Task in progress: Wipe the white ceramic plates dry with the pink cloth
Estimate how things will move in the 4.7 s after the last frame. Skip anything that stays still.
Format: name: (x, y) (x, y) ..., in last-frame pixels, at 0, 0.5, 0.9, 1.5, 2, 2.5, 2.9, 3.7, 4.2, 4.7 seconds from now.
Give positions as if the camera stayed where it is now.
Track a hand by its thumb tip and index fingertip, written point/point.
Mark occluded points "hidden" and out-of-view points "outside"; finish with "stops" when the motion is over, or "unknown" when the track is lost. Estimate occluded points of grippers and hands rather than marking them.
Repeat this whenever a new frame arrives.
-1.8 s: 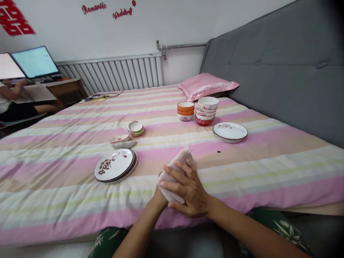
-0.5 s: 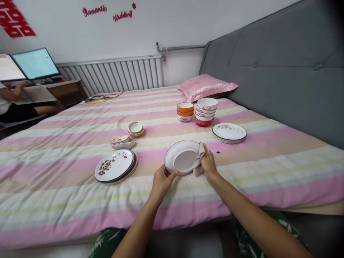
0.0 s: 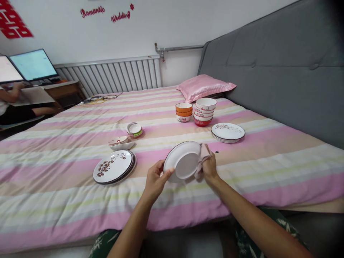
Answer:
white floral ceramic plate: (184, 161) (182, 168) (179, 172) (195, 158) (185, 163) (181, 171) (189, 163) (184, 162) (185, 169) (182, 172)
pale pink cloth: (202, 161) (196, 158) (185, 163) (209, 147) (203, 153) (191, 161) (201, 153) (202, 156) (196, 157) (185, 166)
left hand: (173, 168)/(172, 164) (178, 173)/(179, 167) (181, 172)/(182, 166) (184, 174)/(183, 178) (170, 164)/(174, 167) (177, 167)/(181, 168) (182, 178)/(181, 169) (169, 164)/(172, 168) (178, 169)/(181, 171) (180, 171)/(177, 181)
right hand: (202, 148)/(198, 152) (194, 153)/(191, 153) (182, 162)/(184, 155) (209, 139)/(203, 140) (202, 147)/(197, 149) (189, 158)/(188, 153) (200, 147)/(196, 147) (203, 146)/(198, 152) (195, 153)/(192, 151) (179, 170)/(179, 158)

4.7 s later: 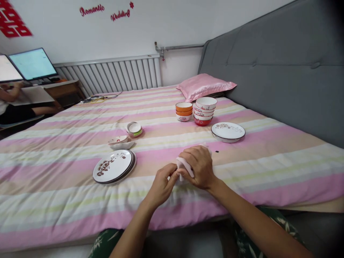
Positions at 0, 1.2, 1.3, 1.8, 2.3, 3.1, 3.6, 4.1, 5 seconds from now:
white floral ceramic plate: (182, 172) (181, 165) (181, 166) (182, 167) (182, 171) (181, 174) (179, 174) (181, 174) (178, 172)
pale pink cloth: (184, 166) (199, 164) (199, 164) (199, 165) (207, 156) (177, 169) (182, 170) (183, 169) (183, 167)
left hand: (180, 171)/(177, 181) (170, 165)/(170, 172) (171, 166)/(172, 172) (182, 177)/(179, 174) (179, 176)/(183, 176) (172, 200)/(166, 165) (185, 187)/(184, 166) (190, 186)/(191, 170) (189, 179)/(190, 162)
right hand: (179, 169)/(179, 158) (196, 151)/(192, 153) (196, 151)/(192, 154) (197, 156)/(193, 151) (211, 142)/(205, 144) (178, 187)/(172, 173) (183, 171)/(180, 161) unknown

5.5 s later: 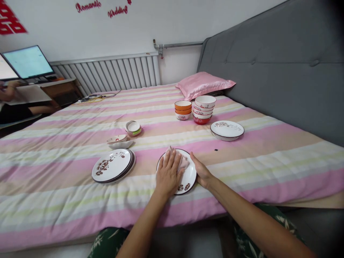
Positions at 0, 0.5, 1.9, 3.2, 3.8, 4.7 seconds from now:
pale pink cloth: (175, 162) (170, 165) (184, 180) (178, 176) stops
left hand: (183, 169)/(181, 154) (180, 172)/(172, 158) (198, 188)/(196, 174) (189, 178)/(192, 172) (189, 178)/(192, 172) (186, 175)/(188, 168)
right hand: (189, 153)/(176, 156) (189, 153)/(178, 158) (191, 153)/(178, 164) (190, 153)/(179, 160) stops

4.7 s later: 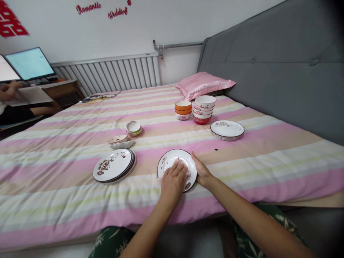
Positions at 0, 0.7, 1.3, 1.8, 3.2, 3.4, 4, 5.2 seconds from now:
pale pink cloth: (176, 174) (174, 170) (173, 167) (172, 161) (177, 172) (175, 173) (159, 177) (182, 173)
left hand: (186, 175)/(188, 167) (178, 171)/(177, 162) (173, 175)/(170, 164) (172, 166)/(172, 156) (183, 177)/(195, 177) (188, 179)/(196, 183) (173, 185)/(178, 191) (191, 178)/(196, 172)
right hand: (190, 153)/(179, 157) (190, 153)/(179, 157) (190, 152)/(179, 158) (190, 153)/(178, 158) (193, 151)/(179, 157) (193, 151)/(178, 156) (194, 151)/(179, 156) (190, 154)/(179, 166)

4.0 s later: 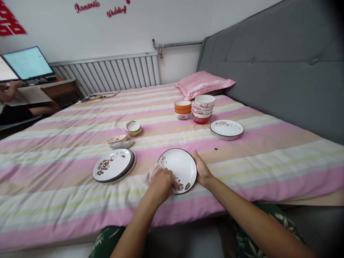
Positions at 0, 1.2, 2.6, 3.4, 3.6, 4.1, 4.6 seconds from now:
pale pink cloth: (159, 177) (182, 172) (163, 164) (177, 201) (176, 208) (167, 159) (173, 159)
left hand: (173, 185)/(177, 190) (190, 178)/(196, 171) (163, 167)/(160, 159) (173, 187)/(168, 187) (178, 193)/(174, 196) (167, 164)/(165, 153) (182, 172)/(177, 155)
right hand: (193, 151)/(179, 156) (189, 153)/(179, 166) (189, 154)/(177, 159) (189, 154)/(177, 158) (189, 154)/(177, 159) (189, 153)/(177, 158) (189, 153)/(175, 156)

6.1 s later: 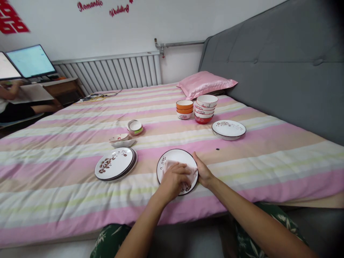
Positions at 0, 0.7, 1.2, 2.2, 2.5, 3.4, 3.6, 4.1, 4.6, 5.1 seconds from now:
pale pink cloth: (178, 173) (173, 177) (173, 189) (163, 160) (172, 157) (169, 157) (167, 157) (162, 167) (166, 186) (168, 201)
left hand: (181, 180)/(191, 186) (180, 185)/(188, 195) (168, 193)/(181, 199) (163, 160)/(163, 166) (175, 163)/(184, 159) (170, 165)/(173, 154) (166, 166)/(169, 154) (160, 173)/(163, 161) (170, 178)/(165, 185) (173, 196)/(171, 204)

